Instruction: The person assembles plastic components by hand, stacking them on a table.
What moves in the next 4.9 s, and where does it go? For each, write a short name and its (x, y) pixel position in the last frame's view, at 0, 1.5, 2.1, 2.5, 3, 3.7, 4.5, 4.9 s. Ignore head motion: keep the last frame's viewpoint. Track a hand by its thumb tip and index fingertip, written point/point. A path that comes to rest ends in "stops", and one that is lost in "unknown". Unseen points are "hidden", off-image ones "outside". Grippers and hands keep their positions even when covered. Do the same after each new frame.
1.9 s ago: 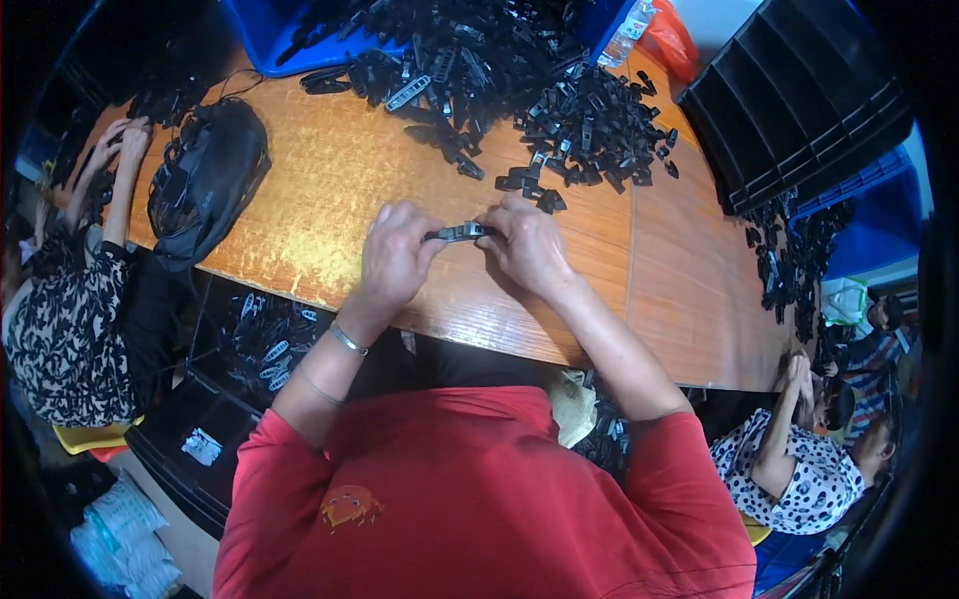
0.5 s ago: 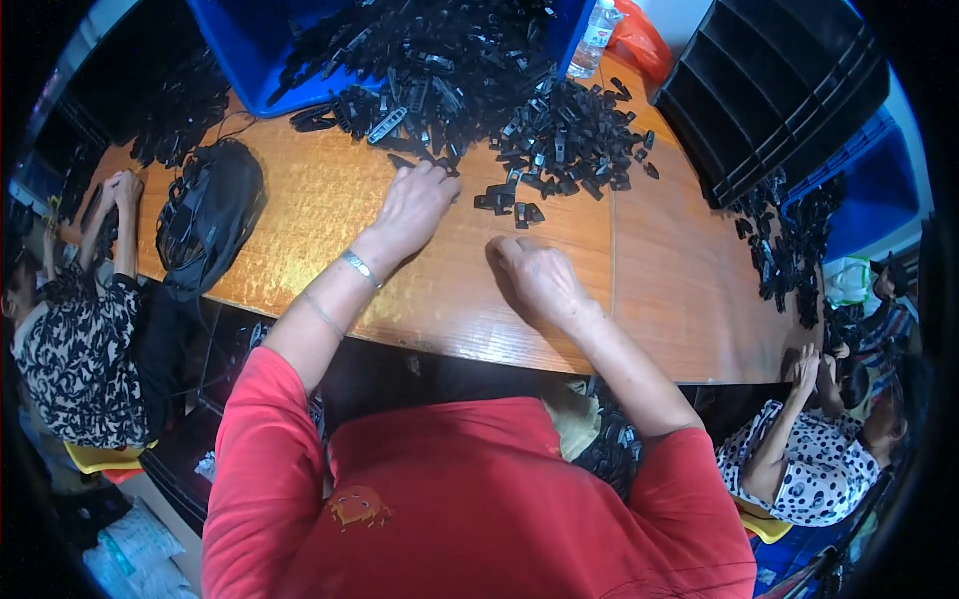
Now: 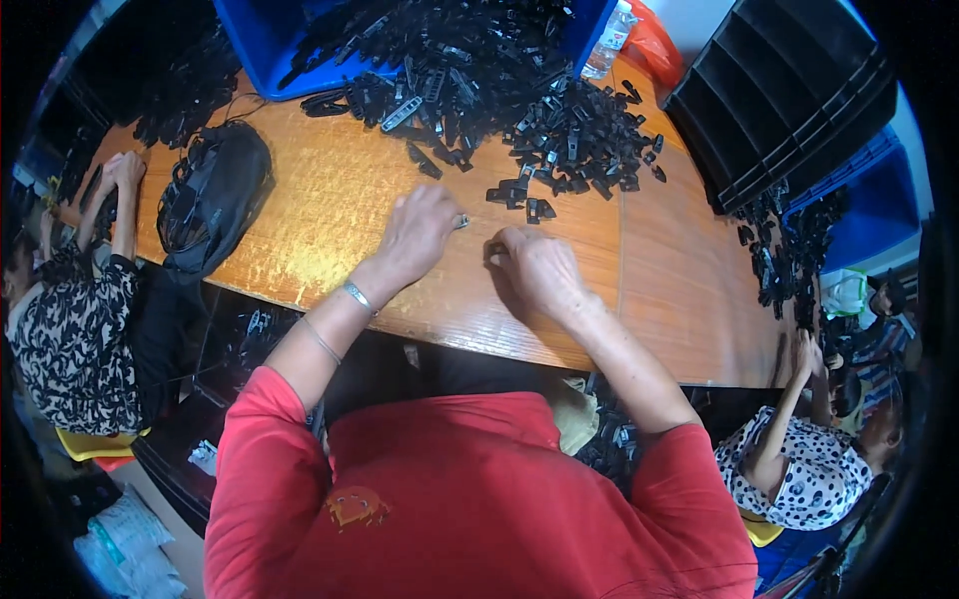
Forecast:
long black plastic piece: (457, 222) (421, 230) hidden hidden hidden hidden hidden hidden
long black plastic piece: (424, 160) (424, 160) (424, 160) (424, 160) (429, 168) (425, 217) (414, 217) (393, 257)
small black plastic clip: (493, 250) (431, 227) hidden hidden hidden hidden hidden hidden
small black plastic clip: hidden hidden hidden hidden (470, 243) (447, 215) (423, 217) (405, 258)
left hand: (454, 219)/(456, 211) (419, 236)/(413, 225) (253, 332)/(253, 320) (361, 217)/(362, 205) (423, 174)/(426, 158) (415, 224)/(412, 213) (411, 225)/(407, 214) (379, 269)/(369, 256)
right hand: (501, 257)/(507, 251) (432, 236)/(434, 223) (505, 205)/(505, 195) (500, 203)/(503, 198) (470, 251)/(477, 235) (450, 229)/(457, 213) (428, 220)/(429, 211) (463, 244)/(463, 233)

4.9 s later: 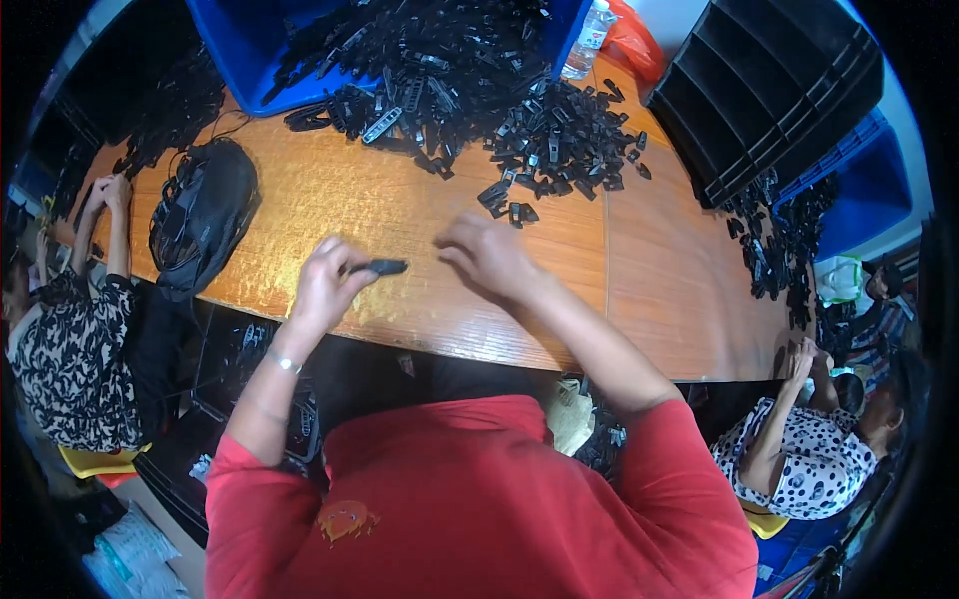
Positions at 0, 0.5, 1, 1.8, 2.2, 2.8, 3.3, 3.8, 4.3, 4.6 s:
long black plastic piece: (382, 124) (382, 124) (382, 124) (391, 167) (399, 210) (404, 240) (413, 243) (410, 257) (404, 258) (390, 279)
small black plastic clip: hidden hidden hidden hidden hidden (456, 264) (477, 266) (459, 255) (430, 255) (402, 276)
left hand: (369, 278)/(358, 266) (246, 290)/(246, 285) (368, 157)/(366, 134) (379, 176)/(375, 165) (386, 219)/(376, 214) (386, 251)/(386, 245) (400, 276)/(414, 262) (404, 266)/(400, 244) (399, 269)/(394, 257) (375, 289)/(366, 279)
right hand: (450, 251)/(450, 240) (502, 218)/(517, 205) (488, 219)/(492, 210) (494, 226)/(506, 220) (496, 228)/(500, 221) (450, 270)/(452, 258) (477, 278)/(480, 267) (461, 265)/(466, 254) (430, 267)/(431, 253) (413, 278)/(418, 266)

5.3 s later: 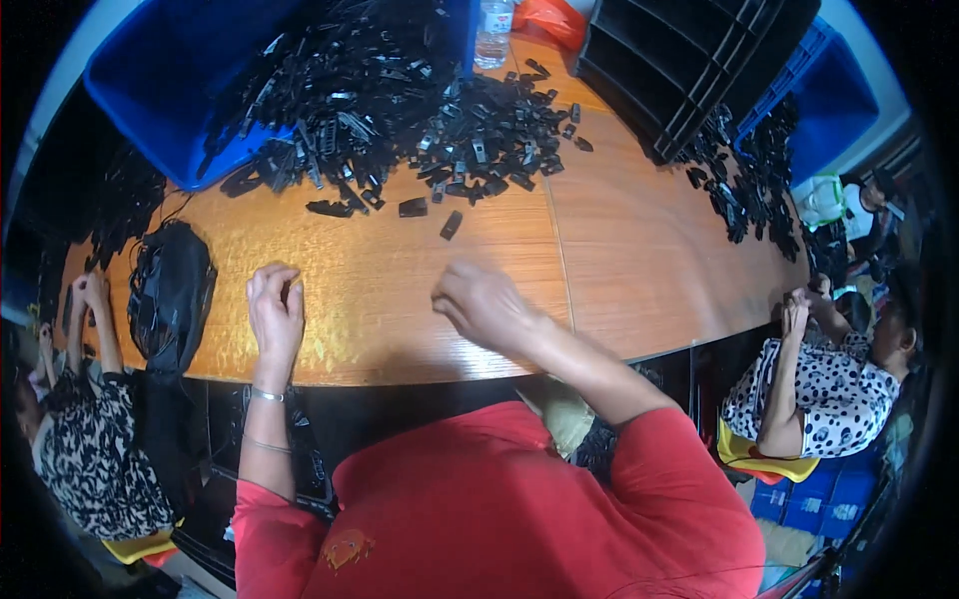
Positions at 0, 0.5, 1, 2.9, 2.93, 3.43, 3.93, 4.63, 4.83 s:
long black plastic piece: (330, 208) (330, 208) (330, 208) (330, 208) (330, 208) (337, 214) (329, 230) (333, 253) (340, 285)
small black plastic clip: (451, 225) (451, 225) (451, 225) (433, 234) (432, 235) (370, 245) (352, 224) (341, 249) (347, 283)
left hand: (296, 289)/(293, 276) (291, 277)/(289, 268) (286, 287)/(286, 278) (306, 304)/(305, 287) (308, 301)/(307, 284) (327, 219)/(323, 209) (324, 242)/(317, 232) (334, 260)/(329, 252) (325, 292)/(327, 274)
right hand: (443, 305)/(447, 302) (502, 412)/(505, 404) (511, 383)/(508, 374) (440, 248)/(437, 231) (438, 248)/(434, 231) (372, 259)/(374, 239) (358, 239)/(358, 219) (349, 256)/(348, 245) (352, 279)/(352, 264)

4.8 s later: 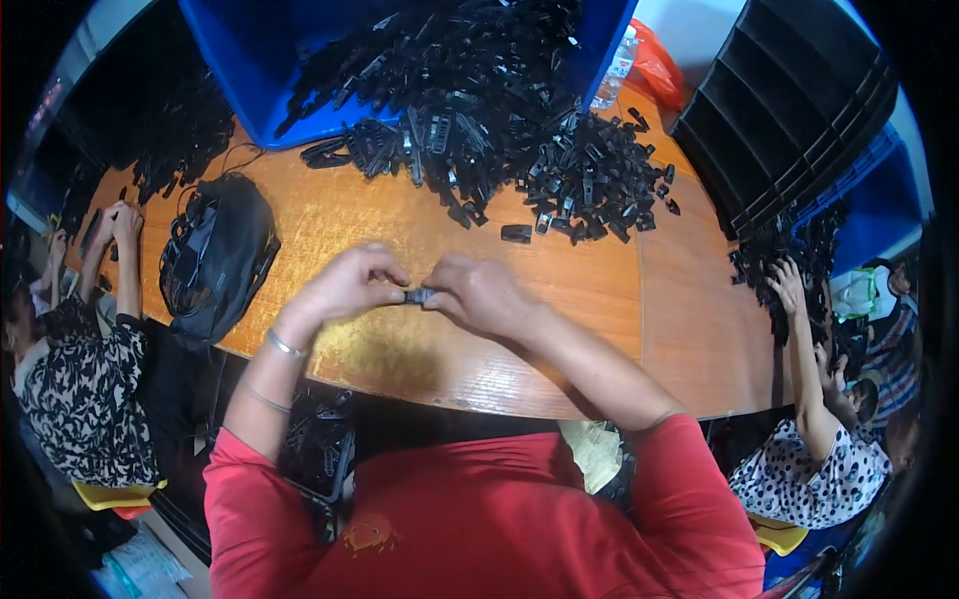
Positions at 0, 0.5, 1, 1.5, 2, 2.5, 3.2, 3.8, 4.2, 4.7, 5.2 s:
long black plastic piece: (417, 297) (423, 316) stops
long black plastic piece: (458, 214) (461, 216) (467, 257) (480, 280) (473, 277) (474, 275) (478, 275) (479, 272) (472, 318) stops
small black plastic clip: (515, 234) (504, 234) (491, 272) (516, 292) (491, 276) (486, 278) (497, 274) (485, 272) hidden hidden hidden
small black plastic clip: hidden hidden (495, 240) (495, 240) (495, 240) (495, 240) (495, 240) (495, 240) (497, 235) (509, 251) (509, 287)
left hand: (397, 300)/(403, 282) (448, 220)/(455, 208) (479, 273)/(485, 256) (461, 286)/(461, 273) (463, 283)/(459, 273) (468, 284)/(461, 276) (465, 282)/(459, 270) (469, 283)/(463, 271) (453, 229)/(461, 212) (452, 205)/(454, 200) (435, 251)/(428, 246)
right hand: (433, 294)/(435, 278) (495, 249)/(506, 233) (504, 253)/(517, 253) (519, 302)/(516, 283) (496, 287)/(499, 270) (493, 289)/(495, 272) (502, 281)/(507, 267) (490, 284)/(489, 268) (479, 251)/(499, 239) (494, 257)/(496, 242) (509, 297)/(517, 286)

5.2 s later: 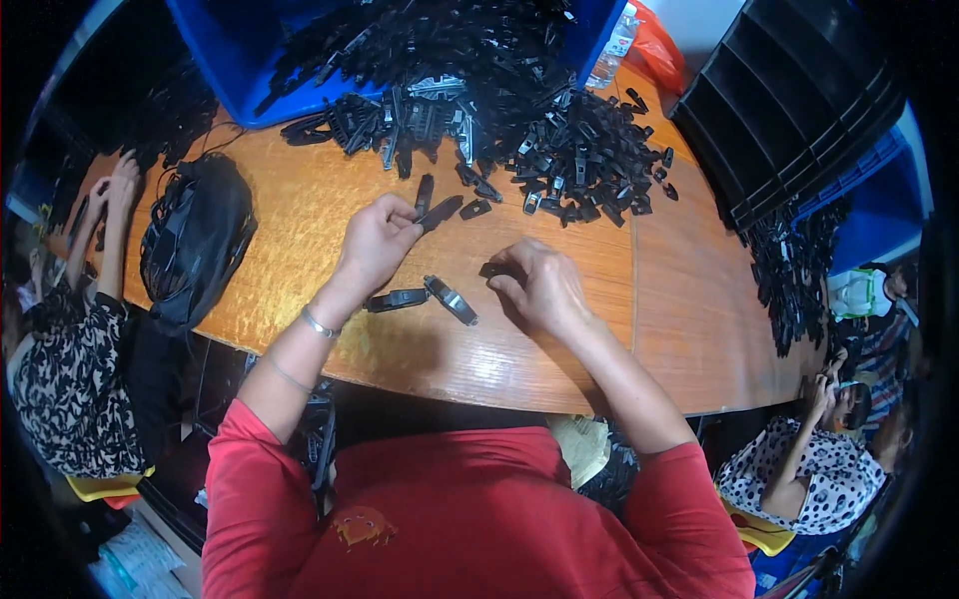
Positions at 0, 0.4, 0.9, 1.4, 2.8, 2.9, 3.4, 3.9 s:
long black plastic piece: (439, 214) (449, 207) (444, 258) (440, 254) (441, 280) stops
long black plastic piece: (424, 195) (411, 198) (393, 202) (393, 202) (433, 238) (433, 239) (442, 256) (450, 266)
small black plastic clip: (496, 271) (496, 274) (474, 254) (447, 253) hidden hidden hidden hidden
small black plastic clip: (475, 208) (475, 208) (475, 208) (475, 208) (454, 237) (454, 238) (452, 257) hidden
left hand: (419, 231)/(413, 225) (428, 225)/(438, 215) (434, 267)/(430, 248) (431, 264)/(425, 255) (417, 246)/(412, 236) (417, 247)/(412, 237) (425, 254)/(425, 237) (482, 196)/(485, 188)
right hand: (496, 282)/(504, 270) (501, 286)/(502, 274) (477, 265)/(483, 247) (452, 267)/(457, 252) (460, 246)/(461, 229) (461, 246)/(460, 230) (478, 251)/(475, 242) (532, 206)/(528, 197)

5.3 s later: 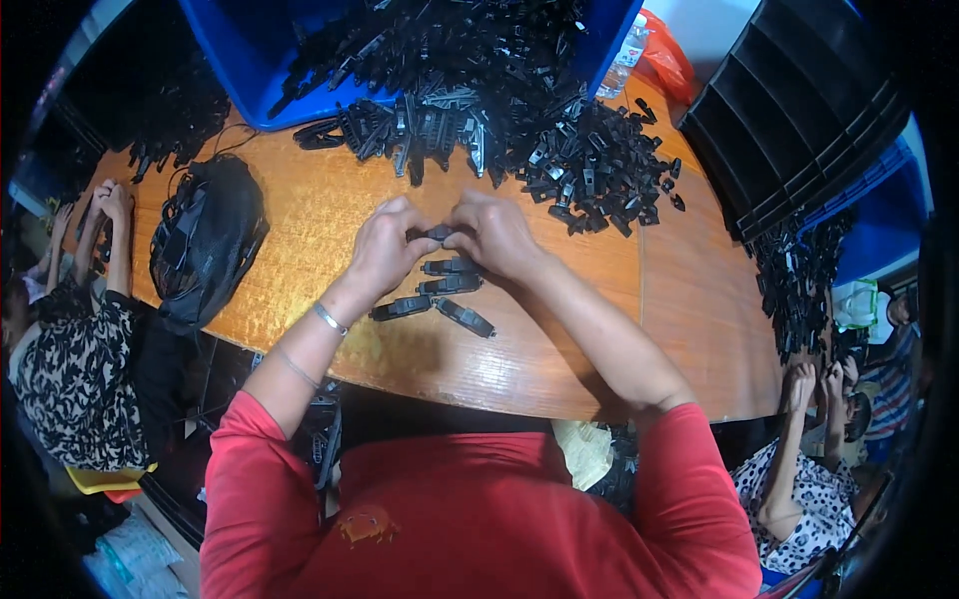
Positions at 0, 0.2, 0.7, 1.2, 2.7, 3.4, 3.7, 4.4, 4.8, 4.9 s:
long black plastic piece: (436, 234) (466, 270) stops
long black plastic piece: (417, 165) (417, 165) (436, 203) (449, 227) (450, 231) (456, 246) stops
long black plastic piece: (477, 147) (477, 147) (477, 147) (477, 147) (477, 147) (474, 141) (474, 142) (464, 221) stops
small black plastic clip: hidden hidden (521, 187) (497, 230) (470, 227) hidden hidden hidden hidden hidden
left hand: (429, 247)/(425, 235) (421, 234)/(423, 213) (421, 205)/(432, 194) (440, 229)/(439, 210) (434, 240)/(432, 229) (485, 166)/(465, 160) (478, 162)/(461, 172) (447, 227)/(441, 214) stops
right hand: (447, 243)/(450, 227) (469, 255)/(472, 239) (533, 213)/(531, 203) (505, 237)/(504, 223) (476, 236)/(477, 220) (509, 199)/(514, 186) (505, 213)/(509, 207) (529, 242)/(523, 226) (513, 251)/(524, 235) (513, 244)/(527, 237)

